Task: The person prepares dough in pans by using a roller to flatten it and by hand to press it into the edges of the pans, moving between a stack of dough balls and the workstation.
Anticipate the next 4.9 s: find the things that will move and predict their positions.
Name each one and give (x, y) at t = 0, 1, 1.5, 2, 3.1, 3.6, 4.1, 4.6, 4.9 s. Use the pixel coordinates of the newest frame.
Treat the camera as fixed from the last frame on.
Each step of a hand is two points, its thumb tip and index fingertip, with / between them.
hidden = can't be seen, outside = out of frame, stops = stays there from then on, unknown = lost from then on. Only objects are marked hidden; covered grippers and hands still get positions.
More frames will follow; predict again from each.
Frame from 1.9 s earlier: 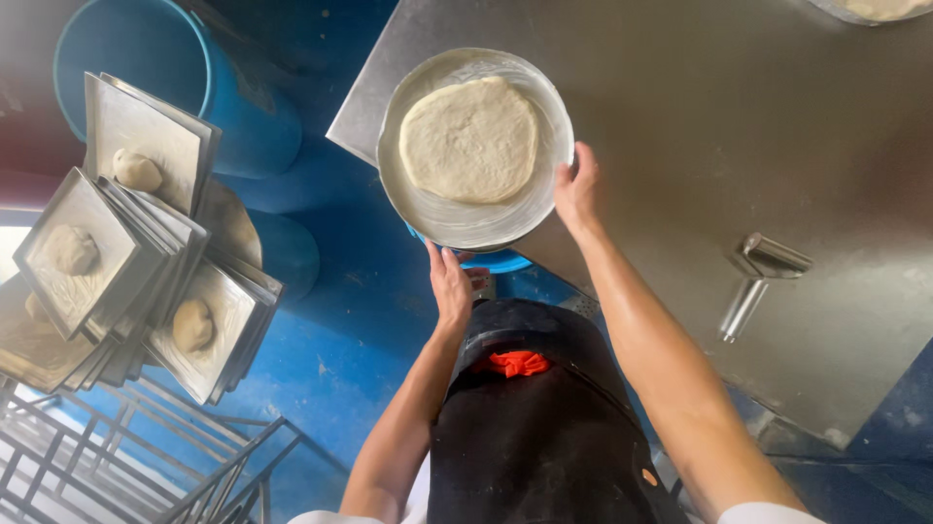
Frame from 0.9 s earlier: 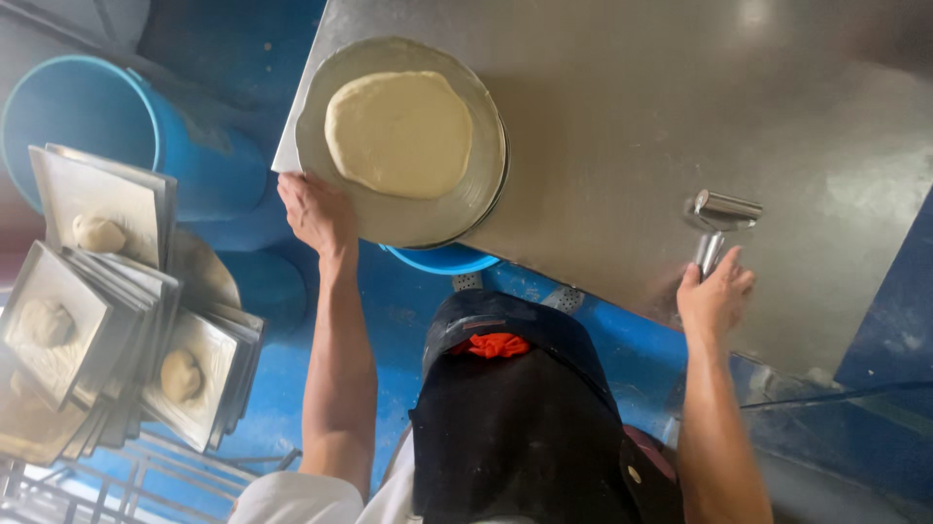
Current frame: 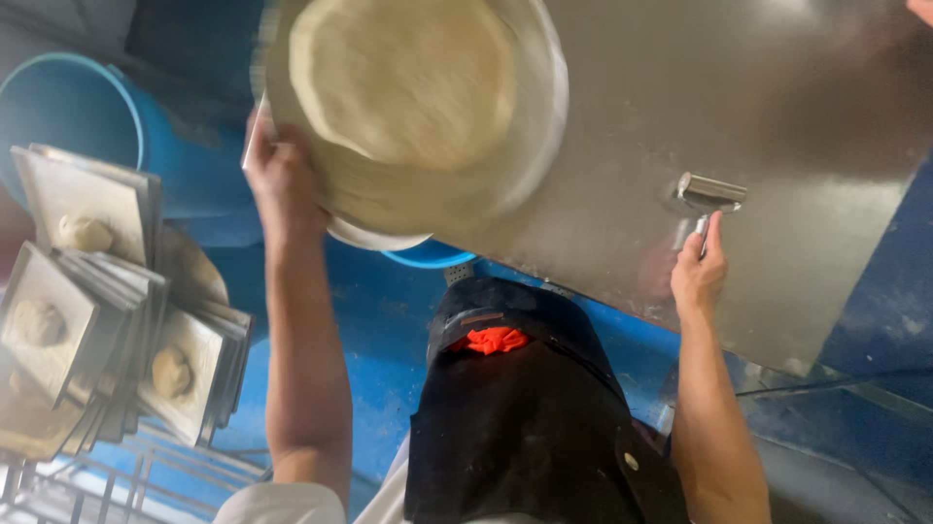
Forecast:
metal dough roller: (709, 199) (655, 218) (642, 222) (649, 259) (689, 228) (714, 209) (715, 172) (712, 186) (813, 228)
round metal pan with dough: (411, 99) (622, 250) (641, 233) (653, 224) (639, 216) (617, 232) (620, 229) (623, 235) (630, 242)
left hand: (299, 133)/(302, 109) (550, 188)/(567, 163) (558, 200)/(561, 171) (557, 220)/(561, 180) (554, 188)/(565, 134) (535, 203)/(550, 151) (543, 186)/(565, 143) (555, 169)/(581, 142) (536, 228)/(533, 178)
right hand: (695, 236)/(718, 213) (647, 256)/(660, 229) (629, 278)/(638, 251) (626, 311)/(639, 286) (647, 286)/(659, 265) (668, 266)/(678, 245) (676, 207)/(687, 190) (667, 230)/(676, 210) (728, 288)/(742, 263)

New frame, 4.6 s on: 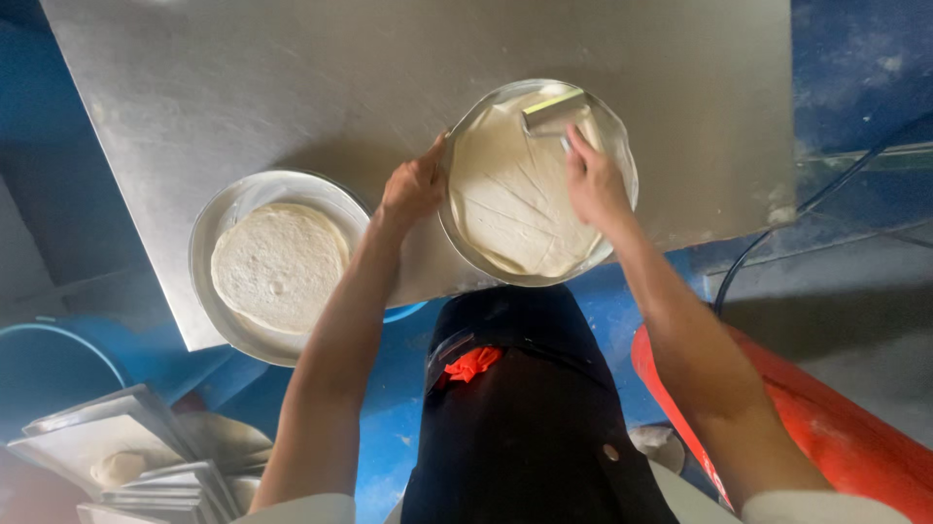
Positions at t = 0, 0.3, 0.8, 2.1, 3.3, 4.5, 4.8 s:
metal dough roller: (557, 118) (643, 121) (553, 199) (522, 181) (504, 274) (686, 99) (588, 129)
round metal pan with dough: (538, 182) (539, 189) (552, 205) (510, 193) (513, 196) outside outside
left hand: (438, 165)/(445, 125) (458, 226)/(428, 183) (474, 255)/(465, 239) (450, 238)/(427, 199) (471, 250)/(438, 220) (457, 75)/(427, 51) (397, 256)/(417, 254)
right hand: (570, 155)/(571, 128) (644, 190)/(649, 151) (570, 238)/(574, 202) (560, 194)/(563, 163) (541, 302)/(549, 270) (705, 166)/(703, 134) (602, 189)/(602, 160)

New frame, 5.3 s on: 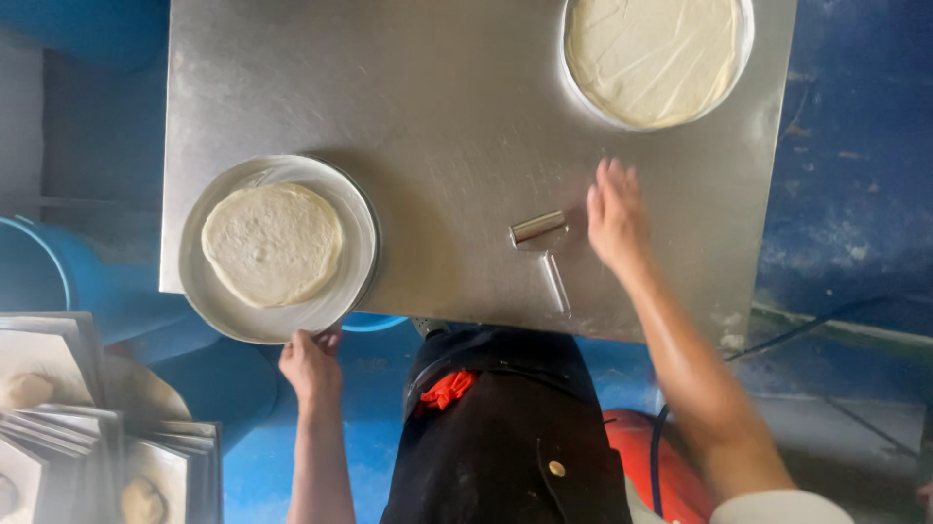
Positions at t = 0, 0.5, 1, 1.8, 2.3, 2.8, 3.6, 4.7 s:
metal dough roller: (544, 245) (544, 245) (567, 252) (542, 235) (574, 239) (553, 229) (576, 315) (576, 304)
round metal pan with dough: (657, 41) (650, 37) (682, 102) stops
round metal pan with dough: (278, 249) (196, 262) (426, 212) (553, 296) (567, 274) (578, 275) (574, 280) (554, 269)
left hand: (305, 330)/(312, 322) (174, 351)/(179, 330) (387, 278)/(399, 269) (482, 280)/(484, 236) (493, 301)/(471, 255) (495, 279)/(486, 233) (489, 250)/(488, 214) (455, 250)/(466, 211)
right hand: (591, 191)/(604, 161) (575, 93)/(586, 63) (569, 289)/(588, 251) (574, 254)/(576, 236) (597, 275)/(602, 252) (566, 248)/(573, 228) (574, 348)/(588, 321) (559, 339)/(575, 315)

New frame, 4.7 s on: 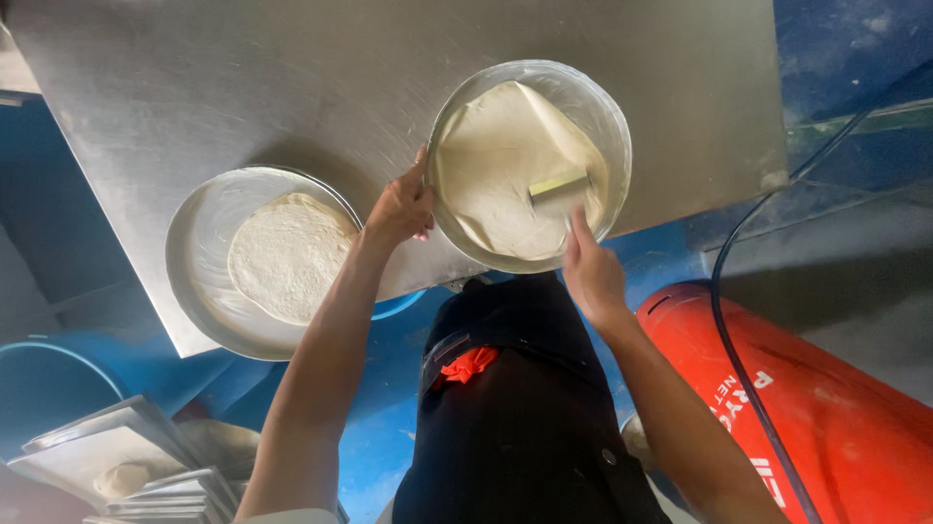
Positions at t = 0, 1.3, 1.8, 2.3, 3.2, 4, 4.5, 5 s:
metal dough roller: (561, 194) (522, 110) (525, 186) (454, 212) (593, 110) (626, 101) (625, 93) (625, 93)
round metal pan with dough: (529, 166) (523, 173) (491, 171) (487, 156) (497, 153) (477, 151) stops
left hand: (427, 190)/(422, 145) (434, 149)/(436, 111) (411, 119)/(416, 87) (401, 114)/(412, 78) (412, 106)/(415, 76) (544, 223)/(511, 181) (522, 199)/(500, 152) (512, 167)/(495, 121)
right hand: (568, 236)/(576, 205) (541, 139)/(535, 109) (573, 201)/(545, 171) (512, 230)/(483, 200) (634, 139)/(617, 105) (631, 160)/(634, 121) (517, 208)/(516, 162) (502, 154)/(499, 111)

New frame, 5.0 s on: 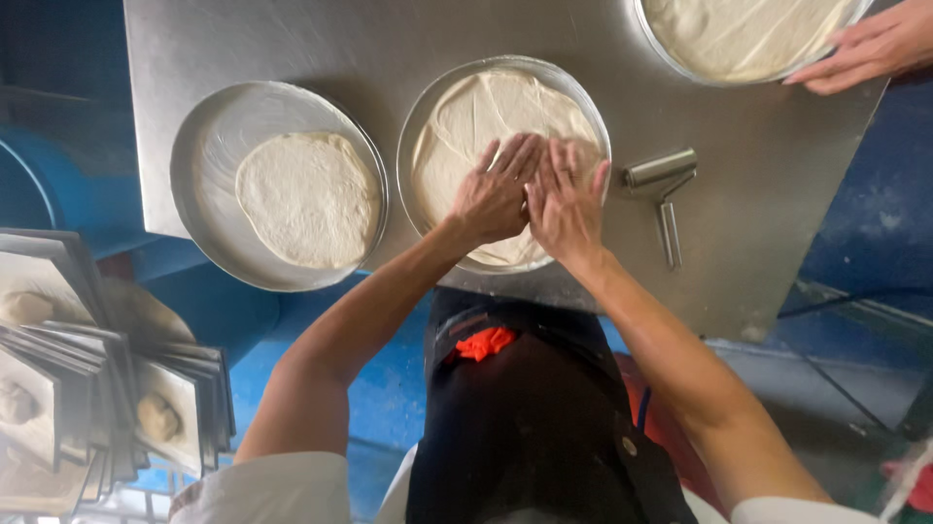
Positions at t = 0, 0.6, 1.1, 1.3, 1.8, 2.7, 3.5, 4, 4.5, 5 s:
metal dough roller: (662, 185) (659, 172) (649, 188) (659, 184) (699, 183) (509, 128) (591, 197) (751, 271) (768, 250) (768, 250)
round metal pan with dough: (504, 164) (504, 164) (504, 164) (504, 164) (534, 169) (540, 68) outside hidden hidden hidden
round metal pan with dough: (277, 186) (277, 186) (277, 186) (277, 186) (277, 186) (277, 186) (315, 163) (414, 166) (576, 222) (588, 227)
left hand: (531, 203)/(537, 153) (588, 177)/(579, 116) (577, 159)/(568, 110) (571, 157)/(566, 106) (539, 197)/(532, 142) (467, 159)/(427, 114) (233, 200)/(242, 209) (279, 143)/(290, 117) (479, 205)/(464, 171) (484, 240)/(463, 193)
right hand: (530, 187)/(545, 147) (649, 216)/(694, 183) (640, 237)/(664, 207) (648, 231)/(672, 205) (680, 217)/(711, 185) (549, 160)/(548, 118) (600, 225)/(613, 195) (711, 279)/(743, 267) (626, 239)/(657, 216) (575, 259)/(602, 248)

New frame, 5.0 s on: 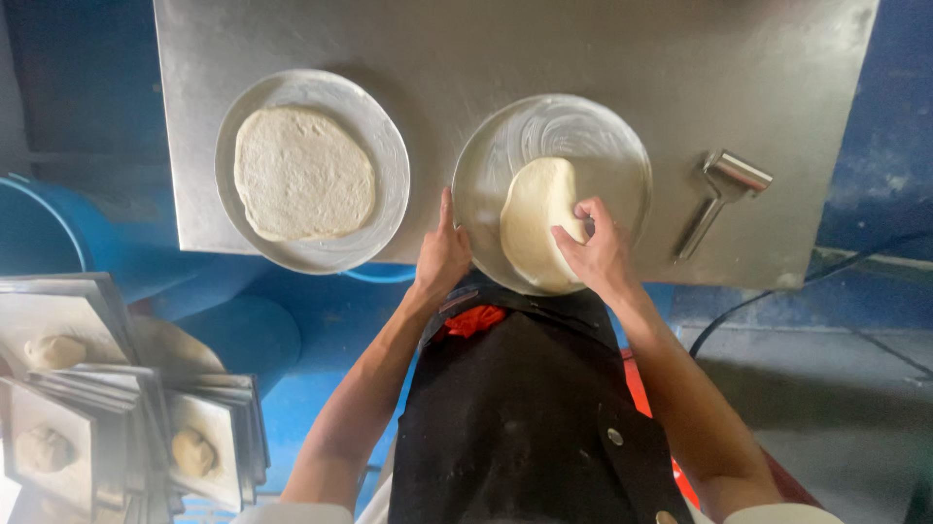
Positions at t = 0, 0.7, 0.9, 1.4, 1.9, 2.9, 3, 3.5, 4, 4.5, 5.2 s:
metal dough roller: (730, 188) (708, 173) (706, 181) (549, 136) (560, 125) (607, 222) (591, 217) (593, 201) (577, 209) (587, 174) (578, 126)
round metal pan with dough: (553, 194) (537, 192) (547, 196) (577, 201) (600, 212) (588, 227) (586, 223) (582, 218) (586, 193) (581, 190) (587, 196)
left hand: (465, 227)/(439, 186) (458, 152)/(449, 133) (454, 200)/(444, 157) (483, 200)/(475, 153) (510, 202)/(496, 155) (496, 187)/(511, 145) (497, 181)/(513, 141) (497, 172)/(510, 130) (486, 166)/(489, 130) (476, 180)/(481, 130) (482, 180)/(485, 141)
right hand: (553, 230)/(578, 216) (662, 216)/(711, 190) (678, 224)/(711, 193) (565, 178)/(567, 151) (606, 198)/(601, 152) (605, 261)/(613, 232) (585, 264)/(596, 233) (585, 243)/(600, 210) (569, 254)/(583, 218) (579, 218)/(593, 183) (592, 174)/(597, 148)

